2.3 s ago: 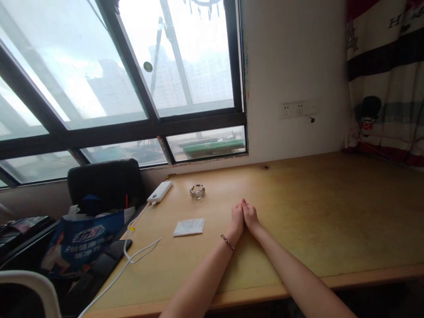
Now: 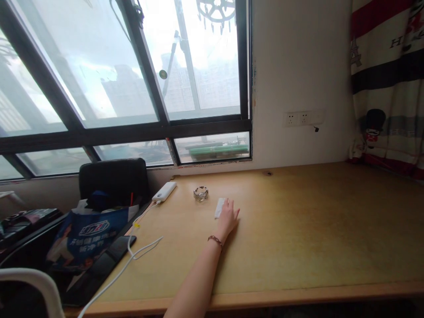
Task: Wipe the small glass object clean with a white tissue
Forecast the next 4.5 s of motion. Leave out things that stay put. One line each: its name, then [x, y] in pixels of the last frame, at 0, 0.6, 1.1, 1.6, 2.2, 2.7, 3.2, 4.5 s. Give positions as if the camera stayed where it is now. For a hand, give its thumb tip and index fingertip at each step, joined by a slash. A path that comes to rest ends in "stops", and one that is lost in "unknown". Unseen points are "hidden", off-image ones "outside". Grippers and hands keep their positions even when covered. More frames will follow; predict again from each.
white tissue: [221, 208] [245, 214] [238, 201] [243, 201] [243, 204] [247, 208] stops
left hand: [237, 210]/[234, 202] [241, 214]/[244, 217] [237, 201]/[241, 204] [243, 206]/[246, 207] [235, 203]/[237, 204] [236, 203]/[238, 205] [241, 206]/[240, 209] [210, 196]/[205, 193]

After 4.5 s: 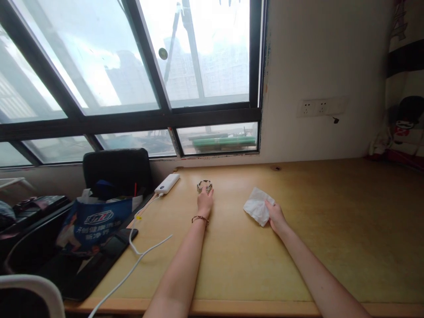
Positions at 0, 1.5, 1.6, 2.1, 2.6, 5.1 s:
small faceted glass ashtray: [205, 186] [249, 196] [247, 196] [254, 200] [254, 200] [260, 205]
left hand: [214, 190]/[209, 187] [253, 202]/[251, 201] [250, 201]/[248, 200] [260, 209]/[257, 204] [258, 208]/[255, 203] [253, 204]/[261, 208]
right hand: [264, 200]/[263, 200] [274, 194]/[258, 195] [270, 196]/[259, 194] [261, 203]/[259, 203] [260, 203]/[257, 202] [264, 202]/[260, 210]

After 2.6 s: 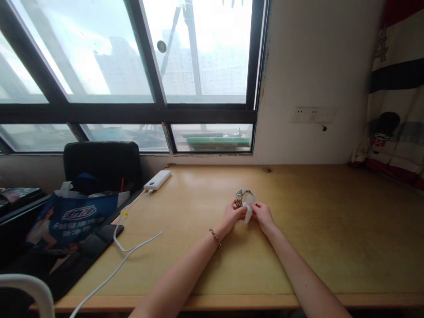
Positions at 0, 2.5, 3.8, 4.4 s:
white tissue: [249, 208] [249, 213] stops
left hand: [248, 208]/[245, 203] [243, 203]/[251, 208] [237, 199]/[247, 210] [241, 200]/[248, 209]
right hand: [250, 203]/[248, 202] [254, 202]/[249, 210] stops

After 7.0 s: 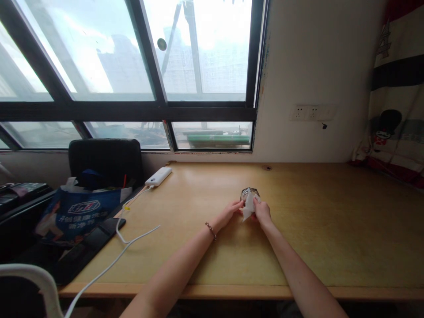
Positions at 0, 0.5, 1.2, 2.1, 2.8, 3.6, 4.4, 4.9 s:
white tissue: [249, 206] [248, 207] [246, 209] [245, 215] [247, 203] [245, 204] [249, 203] [249, 206]
small faceted glass ashtray: [250, 198] [248, 198] [245, 200] [242, 208] [251, 196] [254, 201] [252, 200] [247, 202]
left hand: [246, 204]/[252, 204] [244, 201]/[249, 204] [243, 199]/[247, 200] [235, 196]/[241, 212] [252, 209]/[252, 212] [241, 201]/[241, 211] [248, 212]/[254, 201] [255, 217]/[250, 217]
right hand: [253, 198]/[249, 208] [252, 201]/[252, 208] [247, 204]/[246, 211] [246, 202]/[247, 205] [252, 200]/[253, 196] [254, 196]/[254, 201] [256, 194]/[253, 198] [252, 196]/[249, 202]

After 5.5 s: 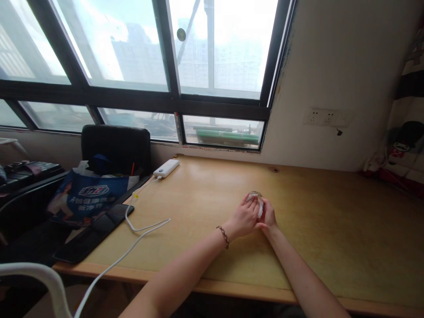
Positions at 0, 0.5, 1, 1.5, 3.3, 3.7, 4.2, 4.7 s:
white tissue: [258, 208] [258, 207] [252, 204] [247, 201] [265, 207] [248, 199] [250, 198] [255, 195]
left hand: [269, 227]/[263, 204] [263, 213]/[259, 214] unknown
right hand: [262, 198]/[256, 199] [263, 197]/[258, 200] [271, 195]/[261, 197] [263, 195]/[262, 194] unknown

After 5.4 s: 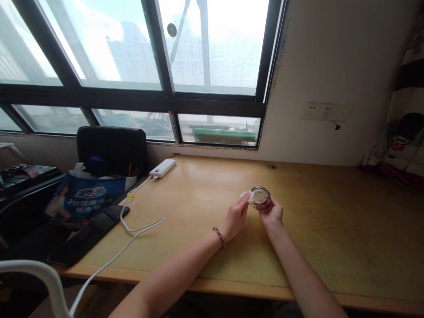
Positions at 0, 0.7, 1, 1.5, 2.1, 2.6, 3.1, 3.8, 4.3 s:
white tissue: [246, 195] [256, 198] [257, 200] [245, 194] [246, 195] [252, 197] [250, 196] [249, 195] [248, 204]
small faceted glass ashtray: [260, 198] [257, 200] [256, 201] [249, 205] [260, 198] [260, 198] [260, 198] [261, 197] [251, 200]
left hand: [249, 205]/[254, 195] [255, 213]/[263, 203] [256, 215]/[265, 205] [243, 197]/[247, 199] [249, 204]/[254, 199] [254, 211]/[260, 204] [251, 209]/[257, 200] [251, 208]/[256, 197] [241, 195]/[250, 200]

